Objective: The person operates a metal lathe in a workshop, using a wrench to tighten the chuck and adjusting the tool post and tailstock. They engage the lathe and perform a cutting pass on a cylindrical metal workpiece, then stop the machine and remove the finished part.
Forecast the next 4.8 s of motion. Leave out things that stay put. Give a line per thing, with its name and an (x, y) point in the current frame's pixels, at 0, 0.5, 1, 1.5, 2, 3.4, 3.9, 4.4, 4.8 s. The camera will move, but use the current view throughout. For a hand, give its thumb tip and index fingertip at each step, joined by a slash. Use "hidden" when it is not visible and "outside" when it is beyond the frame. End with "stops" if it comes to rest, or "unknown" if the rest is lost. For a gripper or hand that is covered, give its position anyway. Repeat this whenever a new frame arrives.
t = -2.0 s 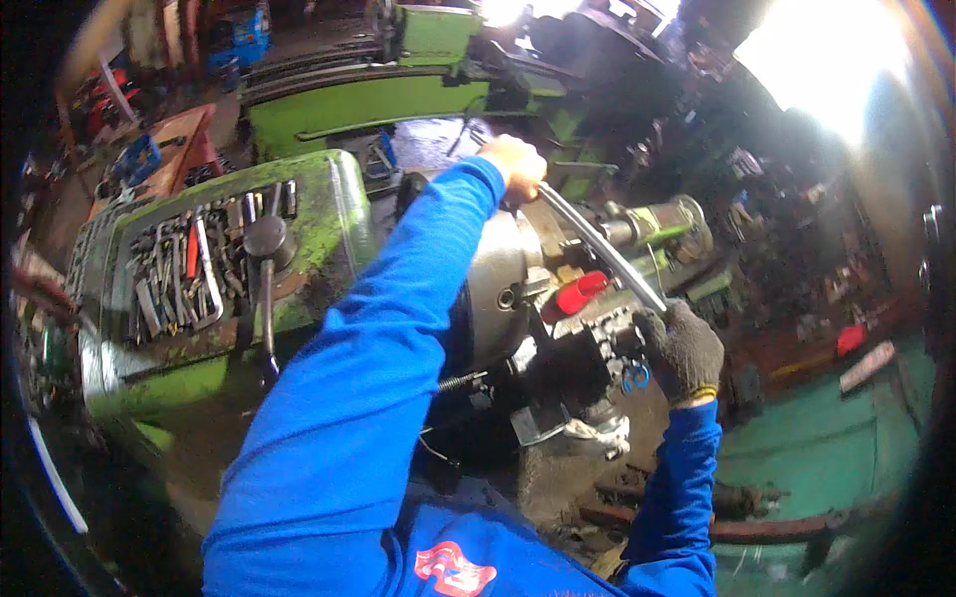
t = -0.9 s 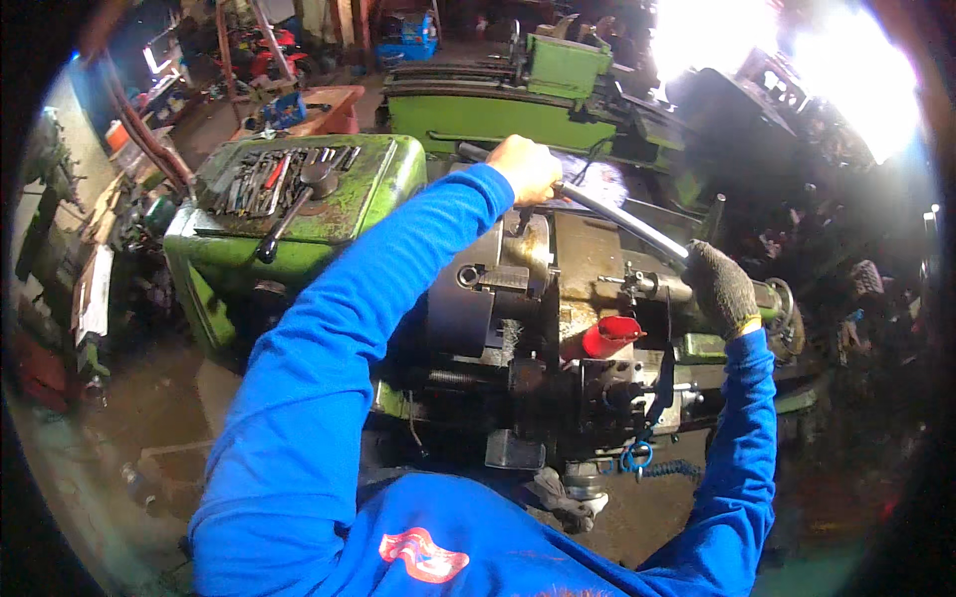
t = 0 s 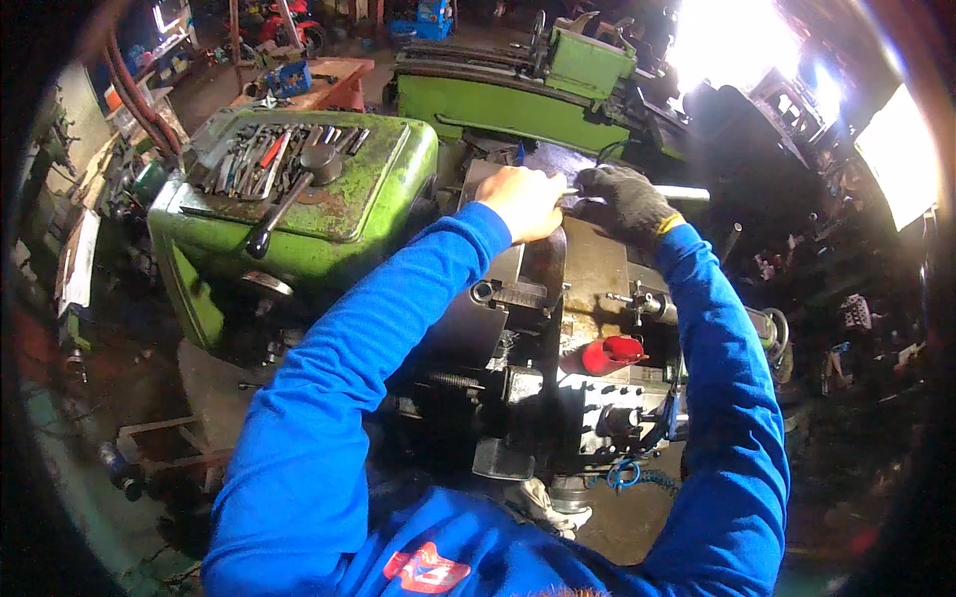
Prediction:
chuck key with steel extension pipe: (586, 193) (587, 184) (597, 186) (604, 189) (620, 203) (620, 232) (603, 239) (637, 243) (574, 251)
left hand: (553, 210)/(548, 193) (537, 189)/(516, 185) (513, 171)/(497, 164) (540, 175)/(522, 170) (555, 198)/(553, 181) (566, 201)/(570, 191) (573, 189)/(551, 183) (592, 195)/(596, 191) (577, 210)/(557, 198)
right hand: (584, 208)/(591, 186) (668, 206)/(681, 194) (667, 227)/(692, 227) (683, 232)/(706, 230) (725, 273)/(744, 261) (685, 321)/(700, 303) (647, 352)/(660, 305) (674, 360)/(680, 319) (587, 387)/(603, 348)

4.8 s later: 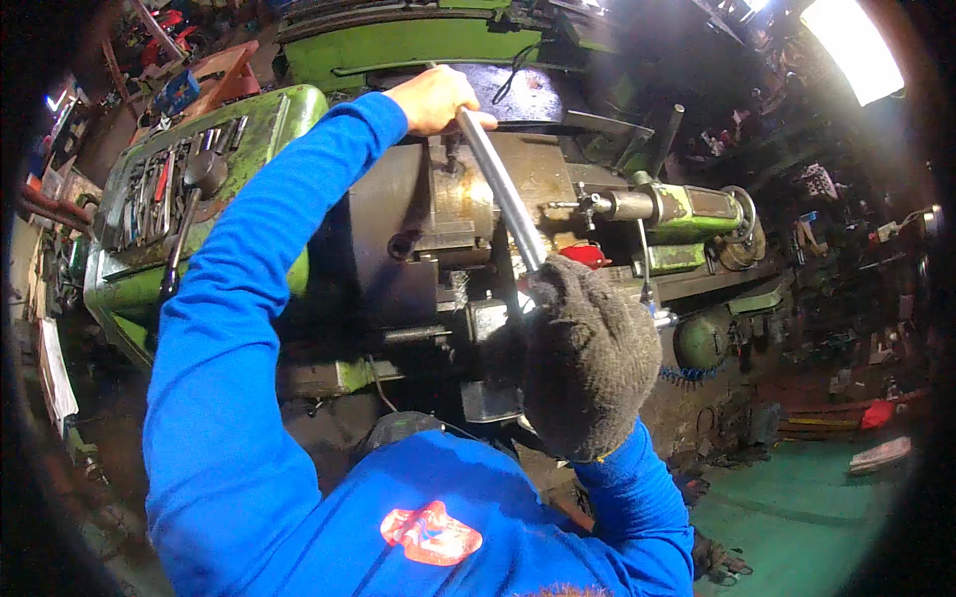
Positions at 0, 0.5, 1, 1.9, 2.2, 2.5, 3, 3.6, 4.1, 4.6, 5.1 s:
chuck key with steel extension pipe: (493, 172) (547, 192) (537, 189) (521, 178) (499, 203) (556, 179) (192, 373) (273, 401) (279, 410) stops
metal gear lever with black knob: (184, 227) (184, 227) (184, 227) (184, 227) (184, 227) (184, 227) (184, 227) (184, 227) (184, 227) (167, 219) (203, 199)
left hand: (490, 124)/(466, 117) (481, 118)/(483, 108) (480, 123)/(483, 110) (485, 116)/(466, 113) (476, 122)/(455, 110) (441, 87)/(426, 62) (270, 434)/(256, 428) (307, 389)/(297, 386) (261, 370)/(245, 370) (163, 237)/(145, 259) (217, 211)/(190, 226)
right hand: (543, 326)/(549, 281) (573, 384)/(584, 364) (550, 386)/(565, 376) (589, 310)/(584, 260) (531, 374)/(549, 265) (631, 309)/(639, 249) (704, 366)/(706, 348) (704, 431)/(708, 412) (699, 350)/(710, 331) (646, 285)/(643, 273) (644, 277)/(640, 272)

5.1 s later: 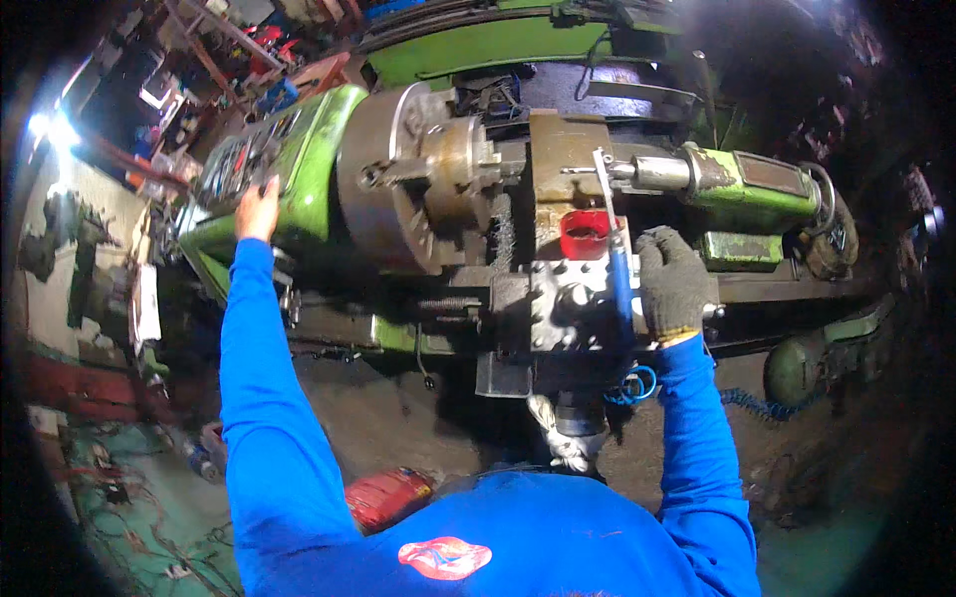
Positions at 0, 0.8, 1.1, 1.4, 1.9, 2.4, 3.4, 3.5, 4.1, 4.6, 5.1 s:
metal gear lever with black knob: (263, 167) hidden hidden hidden hidden hidden hidden hidden (236, 203) stops
left hand: (276, 177)/(261, 189) (448, 484)/(444, 487) (442, 496)/(438, 487) (436, 494)/(429, 484) (697, 458)/(684, 412) (786, 429)/(800, 384) (520, 448)/(516, 435) (490, 458)/(484, 446) (484, 530)/(484, 527) (533, 564)/(533, 567) (522, 552)/(519, 551)
right hand: (649, 240)/(650, 238) (663, 220)/(673, 218) (673, 217)/(694, 191) (788, 353)/(777, 332) (800, 385)/(786, 372) (787, 387)/(770, 371) (746, 422)/(749, 412) (750, 426)/(754, 417) (693, 256)/(691, 223) (609, 225)/(599, 219) (604, 211)/(597, 211)

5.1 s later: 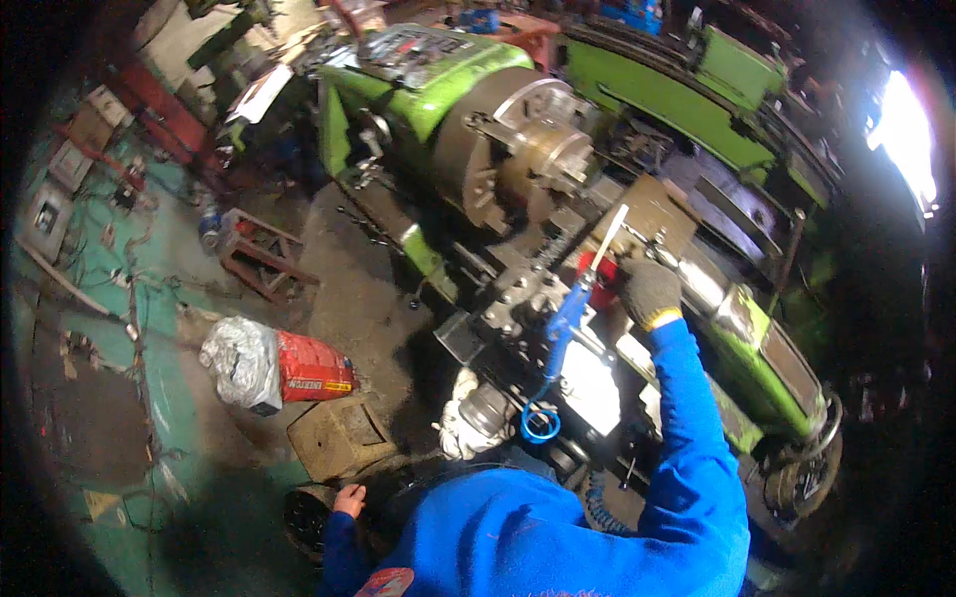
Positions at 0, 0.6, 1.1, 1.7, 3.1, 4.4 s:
small red-handled brush: hidden hidden hidden hidden (634, 278) (655, 273)
left hand: (362, 485)/(361, 484) (413, 349)/(411, 351) (428, 286)/(430, 302) (409, 365)/(402, 365) (377, 513)/(386, 521) (362, 495)/(360, 495)
right hand: (628, 277)/(624, 274) (654, 284)/(654, 275) (656, 293)/(667, 284) (665, 283)/(667, 282) (656, 287)/(651, 293) (680, 287)/(681, 275)

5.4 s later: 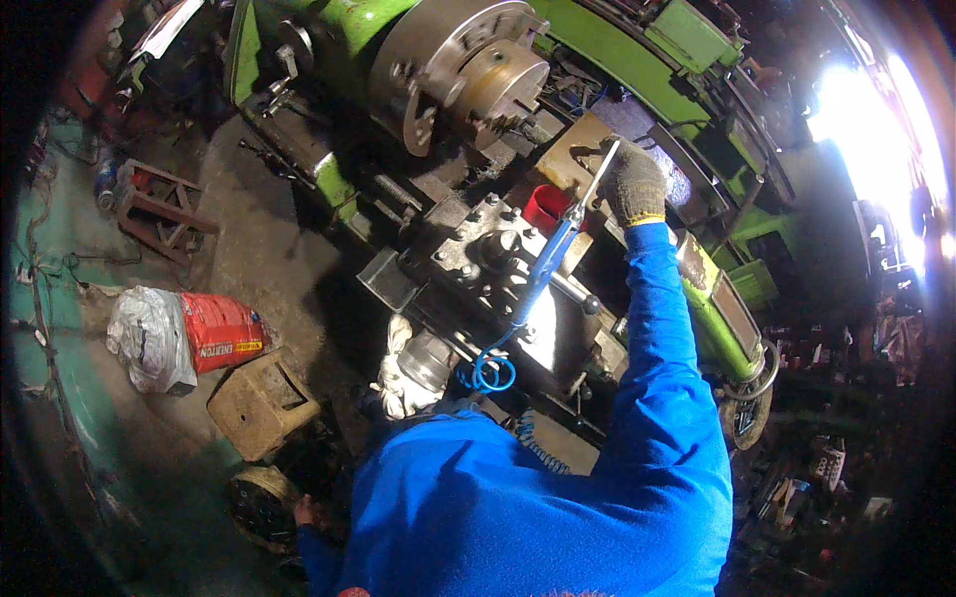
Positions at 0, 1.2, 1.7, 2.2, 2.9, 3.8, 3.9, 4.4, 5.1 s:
small red-handled brush: hidden (617, 152) (597, 149) hidden hidden (568, 139) (561, 138) (526, 156) (557, 131)
left hand: (308, 486)/(317, 495) (291, 480)/(300, 485) (309, 502)/(304, 503) (304, 519)/(310, 521) (296, 513)/(297, 512) (302, 524)/(291, 518) (300, 518)/(294, 516) (334, 533)/(327, 534) (303, 503)/(296, 502)
right hand: (610, 156)/(611, 153) (630, 142)/(630, 139) (613, 150)/(608, 146) (614, 133)/(616, 133) (582, 140)/(588, 143) (588, 155)/(586, 154) (579, 149)/(580, 152) (559, 142)/(559, 142) (583, 132)/(575, 134)

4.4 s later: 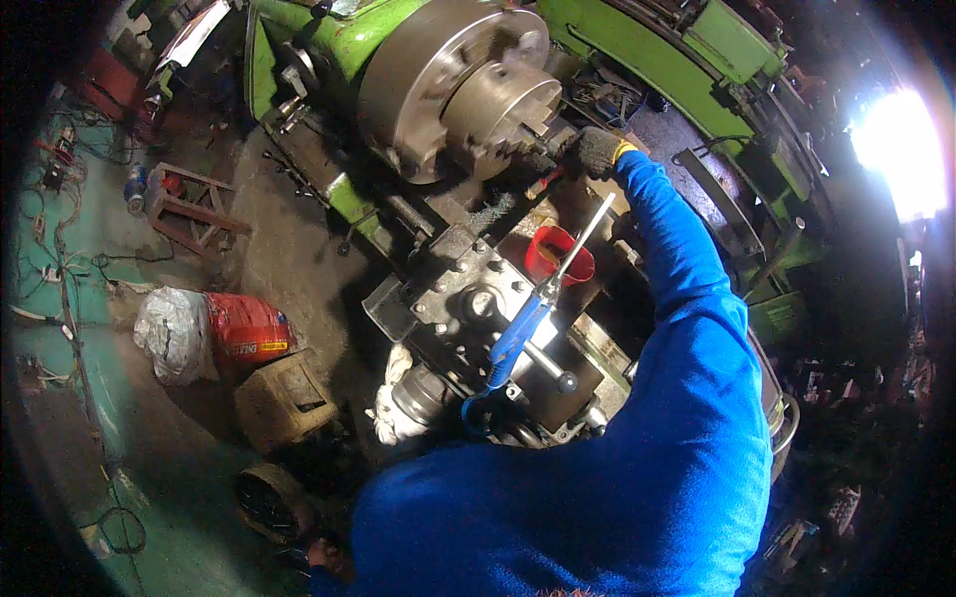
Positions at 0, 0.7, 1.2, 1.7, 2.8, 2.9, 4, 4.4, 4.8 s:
small red-handled brush: (550, 178) (571, 158) (556, 156) (558, 155) (556, 167) (555, 167) (569, 158) (596, 260) hidden
left hand: (329, 531)/(323, 531) (304, 500)/(298, 498) (313, 496)/(311, 495) (311, 490)/(311, 490) (311, 489)/(313, 492) (311, 490)/(314, 493) (314, 496)/(316, 499) (312, 494)/(313, 497) (297, 463)/(298, 465)
right hand: (585, 164)/(585, 163) (600, 160)/(593, 161) (586, 166)/(589, 161) (580, 170)/(590, 174) (579, 179)/(588, 177) (579, 179)/(588, 176) (595, 153)/(603, 147) (632, 252)/(628, 254) (624, 322)/(630, 307)

